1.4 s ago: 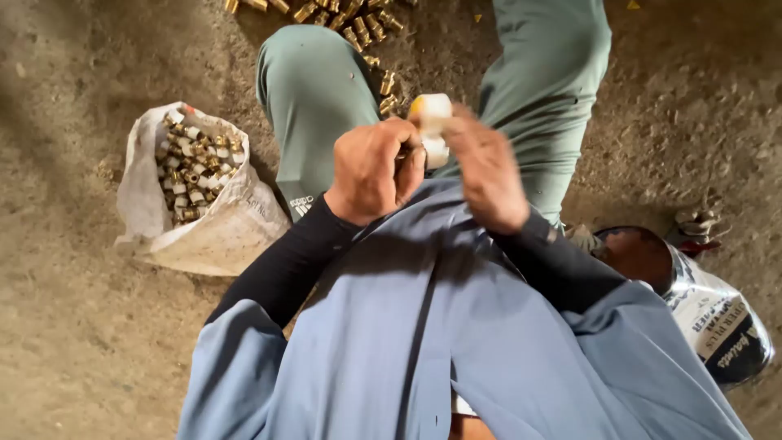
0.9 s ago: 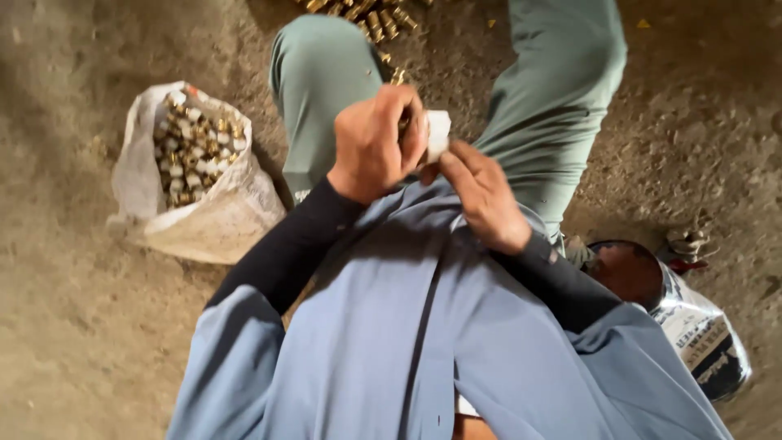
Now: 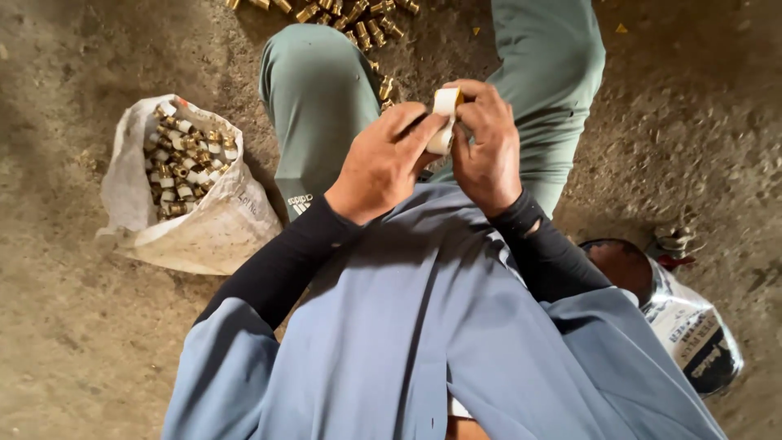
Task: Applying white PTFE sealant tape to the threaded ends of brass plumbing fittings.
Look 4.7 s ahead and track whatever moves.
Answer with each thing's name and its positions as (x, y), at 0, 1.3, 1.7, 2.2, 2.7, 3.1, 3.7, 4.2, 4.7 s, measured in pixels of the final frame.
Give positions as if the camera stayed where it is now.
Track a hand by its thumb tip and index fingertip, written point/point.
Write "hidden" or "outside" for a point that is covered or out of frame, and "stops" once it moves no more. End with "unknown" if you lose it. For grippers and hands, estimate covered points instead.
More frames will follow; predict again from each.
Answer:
white tape roll with yellow core: (447, 103) outside outside outside outside outside outside outside outside
left hand: (436, 156)/(443, 115) (356, 3)/outside outside outside outside outside outside outside outside
right hand: (453, 123)/(446, 111) (358, 16)/outside outside outside outside outside outside outside outside

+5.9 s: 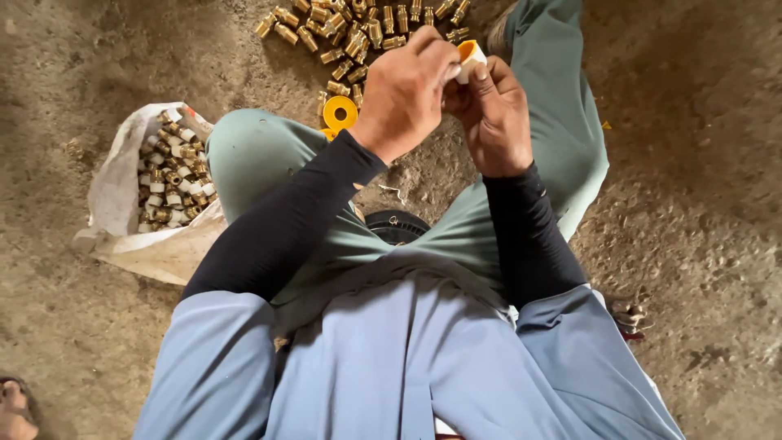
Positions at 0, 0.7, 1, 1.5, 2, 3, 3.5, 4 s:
white tape roll with yellow core: (469, 59) (468, 57) (438, 69) (452, 74) (463, 110) (403, 148) (448, 116) (486, 163)
threaded brass fittings: hidden hidden hidden hidden hidden hidden (294, 9) (480, 183)
left hand: (444, 71)/(449, 67) (451, 53)/(436, 50) (433, 35)/(435, 62) (451, 71)/(445, 60) (463, 140)/(465, 133) (344, 67)/(332, 56) (277, 19)/(291, 34) (489, 198)/(494, 164)
right hand: (484, 68)/(468, 75) (462, 70)/(464, 69) (436, 90)/(444, 68) (455, 85)/(443, 89) (459, 123)/(456, 117) (404, 155)/(405, 152) (449, 126)/(440, 120) (479, 189)/(478, 177)

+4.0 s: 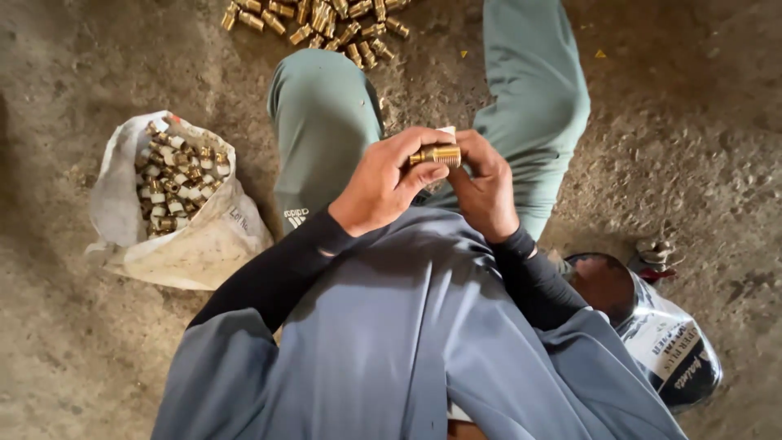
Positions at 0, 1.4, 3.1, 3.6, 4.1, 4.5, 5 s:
white tape roll with yellow core: (446, 133) (460, 149) (385, 135) (388, 132) (422, 127) (446, 175) (449, 225)
threaded brass fittings: (435, 156) (412, 178) hidden hidden hidden hidden hidden
threaded brass fittings: hidden hidden hidden (279, 78) (382, 152) (430, 160) (426, 176)
left hand: (446, 171)/(446, 135) (429, 179)/(405, 165) (285, 81)/(279, 74) (289, 93)/(279, 71) (388, 167)/(379, 136) (443, 179)/(441, 144) (431, 190)/(425, 168)
right hand: (444, 162)/(440, 149) (481, 177)/(470, 157) (386, 137)/(386, 137) (391, 130)/(386, 135) (417, 146)/(415, 136) (438, 184)/(441, 176) (455, 230)/(442, 235)

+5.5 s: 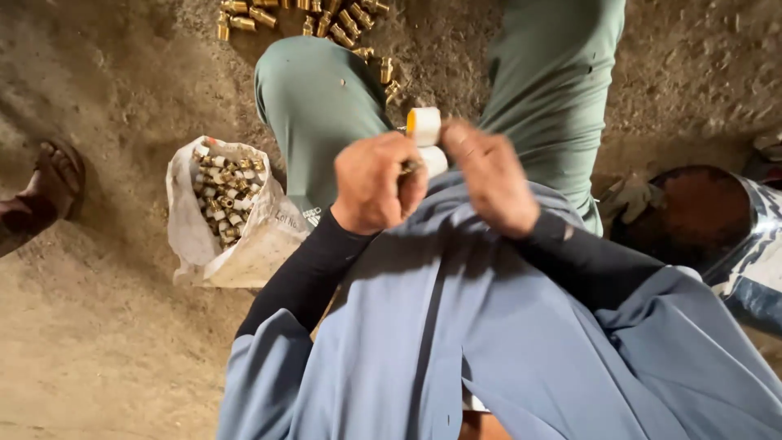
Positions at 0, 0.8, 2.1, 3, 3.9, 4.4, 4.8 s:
white tape roll with yellow core: (423, 125) (414, 117) (391, 89) (414, 85) (424, 153) (448, 119) (420, 104)
threaded brass fittings: (422, 163) (400, 144) hidden hidden hidden hidden hidden
threaded brass fittings: hidden hidden hidden (400, 116) (402, 120) (411, 130) (412, 138)
left hand: (425, 163)/(412, 152) (399, 132)/(388, 122) (301, 25)/outside (411, 135)/(400, 71) (412, 134)/(401, 122) (409, 119)/(393, 105) (413, 134)/(401, 121)
right hand: (450, 133)/(424, 144) (434, 152)/(420, 140) (391, 95)/(396, 92) (423, 119)/(408, 103) (439, 154)/(430, 149) (468, 119)/(434, 116) (443, 104)/(417, 111)

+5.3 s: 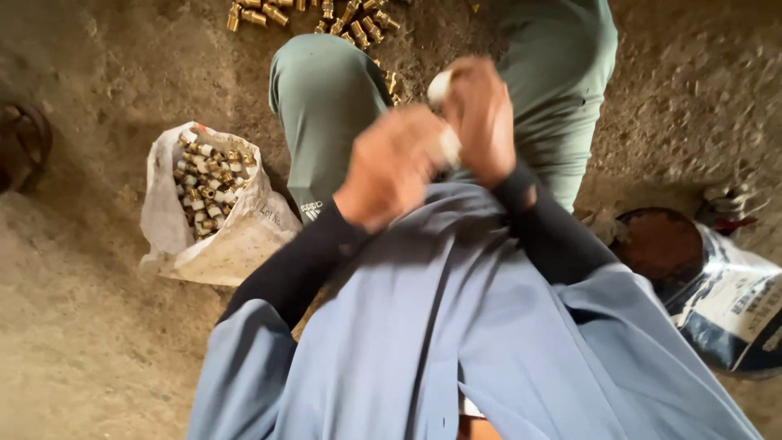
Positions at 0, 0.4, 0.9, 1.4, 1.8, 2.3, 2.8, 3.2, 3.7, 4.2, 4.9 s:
white tape roll with yellow core: (441, 87) (444, 76) (408, 91) (396, 89) (396, 71) (417, 87) (456, 87) (432, 88) (428, 138) (435, 100) (438, 43)
threaded brass fittings: (445, 147) (234, 130) hidden hidden hidden hidden hidden hidden hidden hidden hidden
threaded brass fittings: hidden hidden hidden hidden (260, 47) (402, 121) (420, 137) (417, 134) (403, 97) (408, 114) (463, 188)
left hand: (436, 152)/(442, 121) (231, 131)/(219, 127) (294, 47)/(271, 30) (303, 54)/(286, 34) (238, 28)/(265, 39) (403, 137)/(400, 67) (429, 153)/(427, 115) (424, 138)/(413, 120) (405, 90)/(393, 79) (409, 106)/(396, 97) (439, 195)/(464, 173)
right hand: (449, 98)/(453, 93) (445, 82)/(450, 78) (409, 94)/(413, 93) (395, 91)/(399, 90) (407, 74)/(401, 83) (431, 113)/(412, 96) (474, 83)/(445, 69) (454, 96)/(422, 94) (442, 145)/(430, 146) (458, 97)/(427, 107) (439, 52)/(441, 51)

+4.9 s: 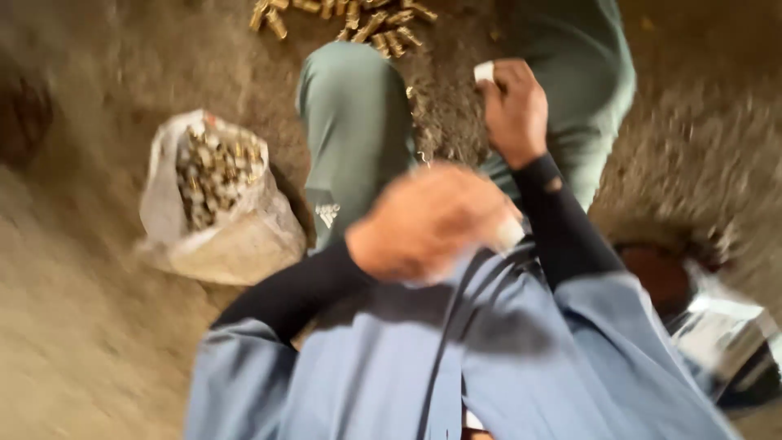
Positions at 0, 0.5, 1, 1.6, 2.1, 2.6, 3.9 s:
white tape roll with yellow core: (485, 73) (432, 98) (386, 98) (415, 59) (445, 146) (463, 140) (437, 87)
threaded brass fittings: hidden hidden hidden outside (424, 94) (422, 122) (424, 115)
left hand: (474, 233)/(510, 220) (226, 147)/(215, 146) (295, 43)/(290, 46) outside (434, 109)/(430, 73) (429, 131)/(419, 107) (429, 129)/(420, 95)
right hand: (484, 82)/(486, 82) (431, 102)/(433, 99) (384, 100)/(388, 101) (411, 79)/(408, 66) (445, 150)/(443, 150) (475, 150)/(455, 145) (442, 128)/(437, 104)

